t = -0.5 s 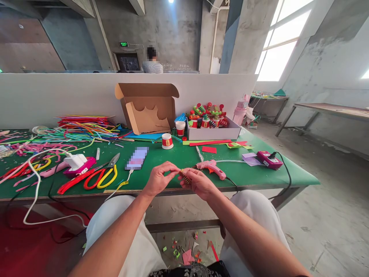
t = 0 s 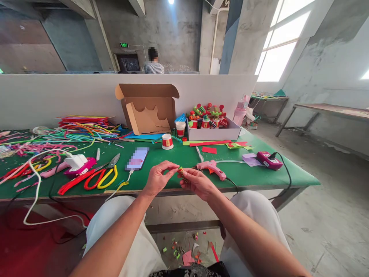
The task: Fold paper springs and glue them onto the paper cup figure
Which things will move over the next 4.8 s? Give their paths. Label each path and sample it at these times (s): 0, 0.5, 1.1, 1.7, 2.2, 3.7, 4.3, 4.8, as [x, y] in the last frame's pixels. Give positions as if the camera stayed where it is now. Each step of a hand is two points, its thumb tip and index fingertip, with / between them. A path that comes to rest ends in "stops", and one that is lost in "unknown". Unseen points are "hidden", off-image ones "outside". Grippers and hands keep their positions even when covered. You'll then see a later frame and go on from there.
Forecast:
red and green folded paper spring: [181, 172] [184, 160] [179, 156] [175, 161] [175, 162] [168, 159] stops
pink hot glue gun: [211, 167] [211, 167] [211, 167] [211, 167] [211, 165] [188, 148] stops
left hand: [178, 168]/[179, 168] [171, 152]/[177, 155] [183, 155]/[182, 156] [175, 157]/[174, 159] [177, 157]/[176, 160] [168, 152]/[168, 154] stops
right hand: [183, 171]/[181, 172] [183, 160]/[184, 161] [181, 156]/[183, 157] [219, 162]/[225, 168] [217, 171]/[221, 174] [185, 150]/[186, 157] [183, 151]/[184, 158] [184, 152]/[186, 161]

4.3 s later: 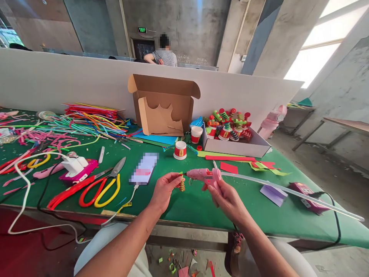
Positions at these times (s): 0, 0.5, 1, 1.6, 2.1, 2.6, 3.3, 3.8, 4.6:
red and green folded paper spring: [182, 183] [183, 183] [183, 183] [183, 184] [183, 184] [183, 181] [179, 181] [178, 180] [195, 199]
pink hot glue gun: [207, 176] [207, 176] [208, 176] [208, 176] [208, 177] [211, 174] [213, 181] [212, 184] [215, 185]
left hand: [184, 176]/[182, 176] [185, 177]/[183, 176] [185, 178]/[183, 176] [186, 178]/[183, 176] [186, 178]/[183, 176] [181, 176]/[181, 174] [177, 176]/[177, 172] [177, 176]/[176, 172] [196, 194]/[196, 193]
right hand: [208, 185]/[204, 187] [208, 185]/[206, 191] [208, 186]/[206, 191] [209, 186]/[207, 191] [209, 186]/[208, 192] [214, 180]/[208, 188] [210, 184]/[221, 194] [214, 179]/[220, 190] [197, 193]/[190, 196]

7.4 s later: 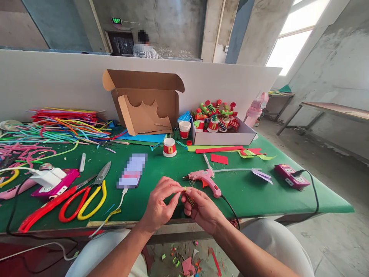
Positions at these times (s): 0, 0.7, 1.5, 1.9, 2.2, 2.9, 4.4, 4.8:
red and green folded paper spring: [189, 199] [188, 199] [180, 193] [181, 193] [179, 187] [179, 190] [157, 175] [158, 175]
pink hot glue gun: [205, 178] [205, 178] [205, 178] [205, 178] [205, 178] [205, 178] [194, 174] [193, 175]
left hand: [180, 191]/[187, 191] [179, 192]/[186, 192] [184, 193]/[185, 192] [184, 198]/[184, 184] [181, 189]/[179, 187] [186, 195]/[183, 193] [161, 173]/[161, 172] [162, 173]/[162, 173]
right hand: [187, 187]/[184, 194] [186, 189]/[183, 194] [183, 195]/[179, 195] [186, 193]/[182, 193] [198, 179]/[186, 189] [187, 190]/[182, 196] [195, 178]/[189, 188] [193, 182]/[190, 191]

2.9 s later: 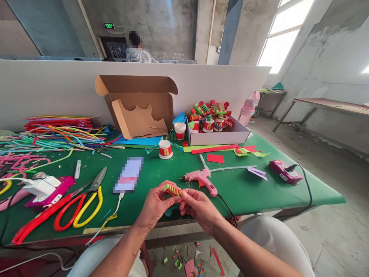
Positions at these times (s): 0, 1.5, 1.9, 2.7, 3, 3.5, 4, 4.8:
red and green folded paper spring: [174, 191] [152, 177] [153, 177] [153, 178] [154, 179] [154, 178] [149, 177] [162, 133]
pink hot glue gun: [201, 178] [189, 174] [187, 176] [187, 176] [188, 176] [188, 176] [191, 175] [193, 182]
left hand: [182, 196]/[179, 194] [156, 175]/[157, 175] [158, 175]/[157, 175] [159, 175]/[158, 175] [160, 176]/[159, 176] [160, 176]/[158, 176] [153, 175]/[152, 176] [166, 139]/[163, 139]
right hand: [182, 190]/[178, 197] [189, 178]/[184, 189] [187, 182]/[185, 191] [189, 183]/[188, 192] [189, 182]/[189, 192] [189, 183]/[189, 193] [189, 182]/[191, 190] [200, 175]/[208, 185]

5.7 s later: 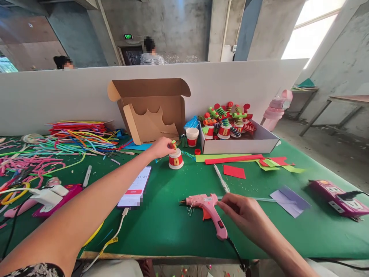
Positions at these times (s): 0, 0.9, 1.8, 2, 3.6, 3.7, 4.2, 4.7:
red and green folded paper spring: [172, 145] [173, 146] [174, 147] [174, 147] [176, 152] stops
left hand: [175, 151]/[171, 151] [175, 152]/[170, 153] [155, 179]/[164, 173] [157, 177]/[164, 167] [173, 154]/[175, 152] [172, 153]/[174, 154] [117, 152]/[121, 155] [49, 217]/[68, 194]
right hand: [217, 201]/[228, 216] [216, 203]/[228, 219] [185, 160]/[183, 145] [177, 160]/[174, 148] [177, 149]/[173, 149] [177, 150]/[174, 148] [179, 149]/[175, 149] [174, 144]/[174, 141]

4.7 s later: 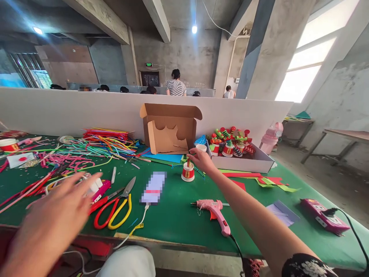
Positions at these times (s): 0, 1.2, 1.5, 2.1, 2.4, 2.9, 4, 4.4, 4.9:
pink hot glue gun: [214, 209] [214, 209] [214, 209] [214, 209] [214, 209] [214, 209] [212, 210] [215, 208] [222, 194]
left hand: [115, 192]/[123, 181] [194, 218]/[201, 221] [196, 219]/[201, 223] [178, 190]/[183, 187] [184, 174]/[185, 159] [193, 170]/[191, 164] [183, 191]/[191, 189] [175, 193]/[179, 197] [190, 238]/[192, 242]
right hand: [188, 156]/[188, 153] [189, 166]/[189, 165] [189, 165]/[189, 165] [228, 181]/[229, 190] [243, 181]/[240, 191] [240, 188]/[240, 199] [213, 218]/[220, 220] [216, 211]/[228, 225] [226, 196]/[222, 202]

